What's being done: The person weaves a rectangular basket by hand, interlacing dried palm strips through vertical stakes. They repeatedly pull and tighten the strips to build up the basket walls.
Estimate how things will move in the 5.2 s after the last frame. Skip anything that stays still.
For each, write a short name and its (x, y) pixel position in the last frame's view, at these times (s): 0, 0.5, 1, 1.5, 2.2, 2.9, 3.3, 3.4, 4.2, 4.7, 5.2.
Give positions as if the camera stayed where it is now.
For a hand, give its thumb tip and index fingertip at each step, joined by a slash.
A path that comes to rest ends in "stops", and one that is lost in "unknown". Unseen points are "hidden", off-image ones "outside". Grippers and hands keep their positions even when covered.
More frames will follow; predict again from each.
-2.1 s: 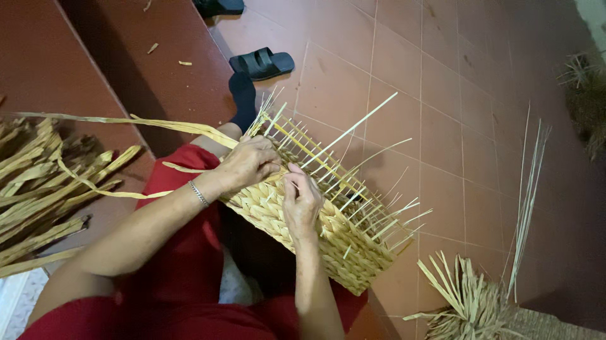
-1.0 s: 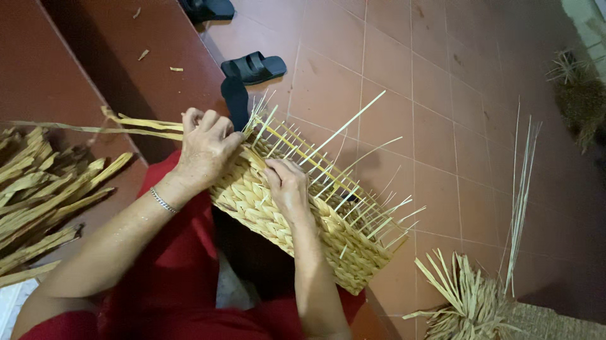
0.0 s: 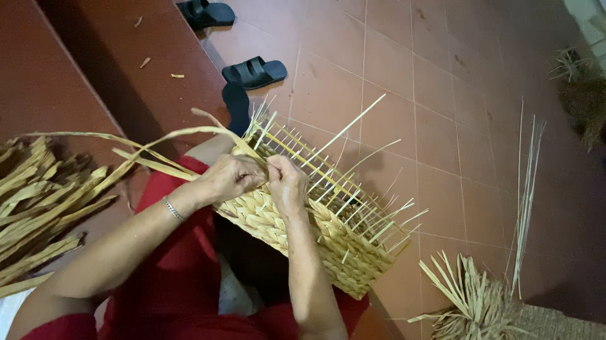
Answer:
dried palm weaving strips: (194, 137) (195, 160) (185, 143) (159, 136) (204, 131) (189, 123) (182, 144) (182, 144) (163, 161) (199, 161) (205, 158)
left hand: (264, 177)/(268, 173) (227, 154)/(222, 151) (230, 166)/(223, 148) (225, 152)/(228, 138) (252, 138)/(254, 144) (242, 146)/(243, 138) (243, 146)/(241, 143) (247, 151)/(242, 144) (224, 171)/(226, 173) (247, 162)/(250, 175) (258, 161)/(265, 169)
right hand: (273, 166)/(269, 160) (270, 163)/(270, 164) (268, 163)/(282, 151) (259, 174)/(260, 162) (270, 163)/(266, 161) (262, 155)/(263, 160) (276, 164)/(274, 157) (289, 182)/(287, 173) (381, 246)/(392, 244) (394, 243)/(404, 241) (397, 237)/(400, 239)

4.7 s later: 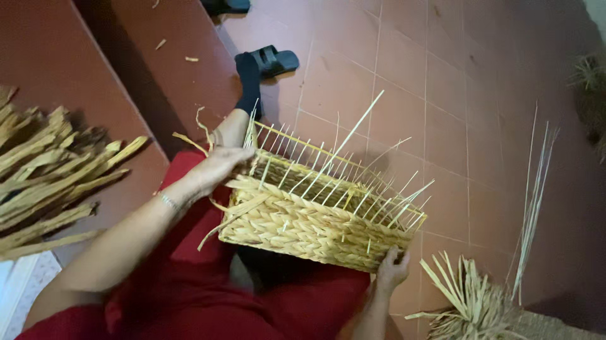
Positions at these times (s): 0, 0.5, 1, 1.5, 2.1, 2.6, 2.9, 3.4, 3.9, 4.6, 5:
left hand: (256, 149)/(258, 162) (267, 149)/(273, 157) (262, 146)/(269, 156) (267, 156)/(274, 163) (270, 162)/(274, 171) (271, 147)/(265, 166) (273, 141)/(264, 160) (275, 140)/(268, 152) (270, 144)/(271, 159) (267, 148)/(270, 157) (264, 149)/(265, 159)
right hand: (397, 239)/(407, 238) (400, 233)/(403, 236) (398, 235)/(402, 237) (274, 161)/(273, 152) (275, 157)/(276, 155) (275, 155)/(276, 153) (275, 153)/(275, 151) (275, 154)/(274, 150) (278, 170)/(276, 162) (270, 165)/(275, 159) (262, 183)/(270, 153)

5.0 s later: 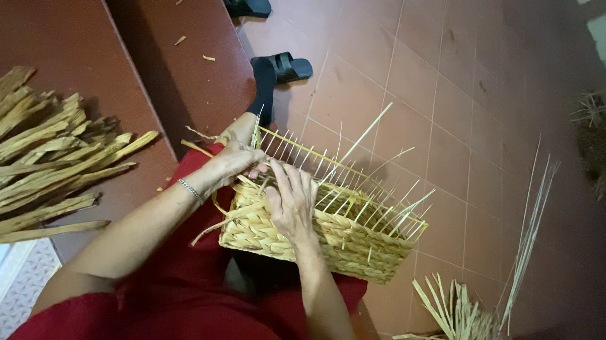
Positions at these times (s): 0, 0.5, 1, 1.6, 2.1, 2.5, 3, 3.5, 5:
dried palm weaving strips: (208, 146) (204, 143) (208, 148) (220, 160) (210, 176) (189, 168) (172, 162) (239, 123) (207, 168)
left hand: (271, 154)/(270, 164) (266, 136)/(270, 159) (266, 157)/(273, 151) (247, 181)/(251, 169) (210, 184)/(202, 182) (230, 219)/(232, 189) (225, 185)/(233, 172) (260, 176)/(269, 173) (193, 152)/(194, 140)
right hand: (265, 189)/(277, 159) (253, 187)/(276, 159) (258, 190)/(285, 159) (270, 185)/(274, 180) (275, 178)/(284, 169) (273, 178)/(268, 173) (259, 193)/(261, 180) (274, 172)/(279, 164) (381, 250)/(379, 247)

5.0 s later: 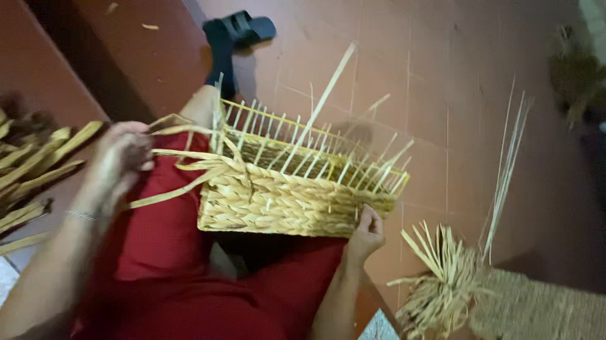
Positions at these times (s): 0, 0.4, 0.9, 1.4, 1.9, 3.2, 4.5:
rectangular woven basket: (298, 181) (303, 178) (314, 185) (318, 185) (309, 185) stops
dried palm weaving strips: (175, 153) (146, 140) (171, 135) (170, 130) (161, 131) (169, 131) (195, 138)
long dried palm strip: hidden hidden hidden outside (104, 153) (143, 124) (178, 151)
left hand: (155, 137)/(154, 124) (70, 98)/(108, 112) outside (48, 157)/(42, 156) (216, 146)/(212, 142) (240, 157)/(241, 159) (196, 133)/(172, 113)
right hand: (367, 208)/(365, 205) (317, 197)/(317, 192) (255, 151)/(251, 142) (256, 149)/(256, 143) (255, 149)/(254, 144) (256, 155)/(257, 146) (243, 156)/(253, 155)

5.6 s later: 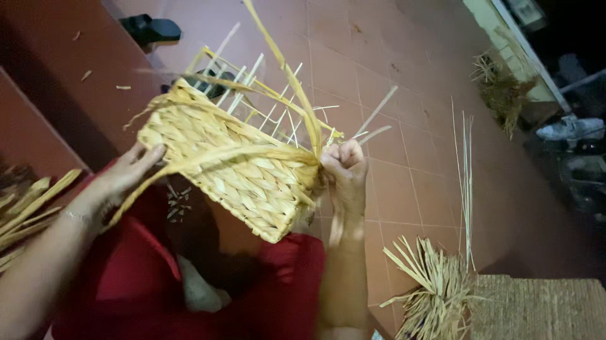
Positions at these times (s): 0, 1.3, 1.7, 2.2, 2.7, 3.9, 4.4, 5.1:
rectangular woven basket: (241, 161) (216, 190) (211, 191) (208, 190) (208, 190) (212, 197) stops
dried palm weaving strips: (237, 151) (218, 155) (222, 157) (222, 162) (222, 215) (184, 178) (190, 181) (190, 207)
long dried palm strip: (213, 159) (231, 212) (220, 239) (220, 246) (226, 285) (150, 161) (156, 179) (125, 205)
left hand: (163, 141)/(159, 133) (241, 213)/(249, 206) (287, 196)/(284, 193) (282, 191)/(282, 191) (261, 220)/(271, 195) (254, 214)/(258, 191) (282, 198)/(280, 189) (260, 219)/(264, 200)
right hand: (322, 155)/(343, 160) (298, 198)/(297, 192) (302, 202)/(298, 199) (299, 203)/(298, 198) (290, 202)/(287, 197) (283, 219)/(286, 202) (293, 212)/(294, 201) (281, 210)/(279, 207)

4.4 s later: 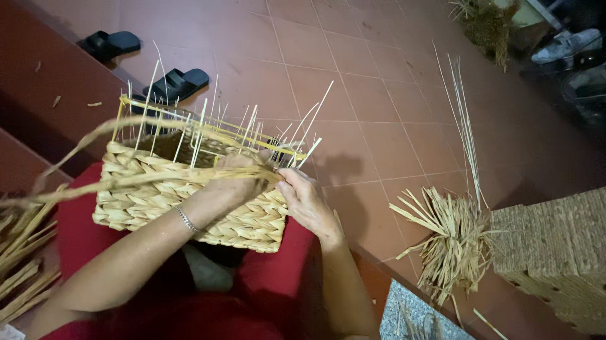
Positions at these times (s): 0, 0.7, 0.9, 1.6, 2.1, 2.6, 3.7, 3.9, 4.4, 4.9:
rectangular woven basket: (197, 181) (195, 184) (195, 183) (188, 163) (203, 168) (172, 162) (177, 164) (181, 163) stops
dried palm weaving strips: (175, 175) (179, 197) (165, 192) (134, 172) (161, 180) (114, 170) (116, 167) (122, 166) stops
long dried palm strip: (142, 179) (117, 207) (112, 205) (97, 187) (92, 183) (88, 178) (85, 180) (92, 179) stops
dark metal scissors: hidden hidden hidden hidden (299, 286) (304, 281) (284, 235) (287, 229) (290, 213) (286, 210)
left hand: (269, 173)/(265, 166) (247, 194)/(247, 176) (237, 187)/(232, 176) (222, 162)/(216, 159) (182, 144)/(180, 145) (206, 151)/(205, 148) (213, 153)/(208, 148) stops
right hand: (280, 182)/(279, 172) (268, 183)/(266, 181) (265, 177)/(265, 176) (335, 192)/(338, 183) (320, 292)/(319, 294) (296, 294)/(304, 286) (265, 236)/(293, 198) (266, 232)/(292, 194) (278, 214)/(295, 186) (273, 216)/(291, 186)

